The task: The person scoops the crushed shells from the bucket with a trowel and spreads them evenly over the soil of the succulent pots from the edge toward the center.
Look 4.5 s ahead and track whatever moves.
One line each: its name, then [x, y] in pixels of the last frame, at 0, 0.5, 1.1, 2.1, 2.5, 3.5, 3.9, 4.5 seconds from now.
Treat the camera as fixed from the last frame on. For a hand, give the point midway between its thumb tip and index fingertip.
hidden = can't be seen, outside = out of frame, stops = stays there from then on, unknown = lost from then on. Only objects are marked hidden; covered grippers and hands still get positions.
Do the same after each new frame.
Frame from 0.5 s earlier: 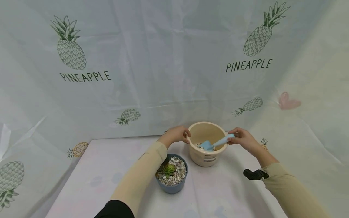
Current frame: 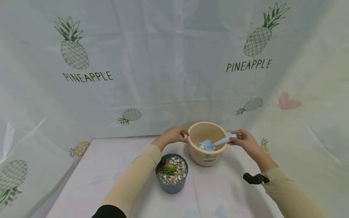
light blue trowel: [216, 144] [217, 142] [218, 139] [202, 162] [200, 170] [198, 175] [198, 175] [192, 167]
left hand: [191, 140] [179, 144] [164, 160] [165, 170] [166, 172] [169, 175] stops
right hand: [233, 137] [236, 135] [238, 134] [224, 156] [222, 165] [221, 173] [221, 170] [211, 162]

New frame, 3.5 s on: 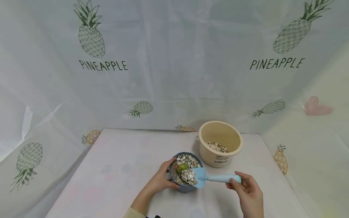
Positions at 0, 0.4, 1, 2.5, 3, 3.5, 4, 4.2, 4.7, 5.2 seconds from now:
light blue trowel: [210, 178] [210, 177] [204, 169] [196, 161] [190, 156] [191, 153] [195, 151] [197, 151] [206, 147] [229, 133]
right hand: [236, 178] [236, 176] [225, 165] [210, 151] [200, 147] [199, 145] [205, 143] [207, 143] [222, 140] [249, 130]

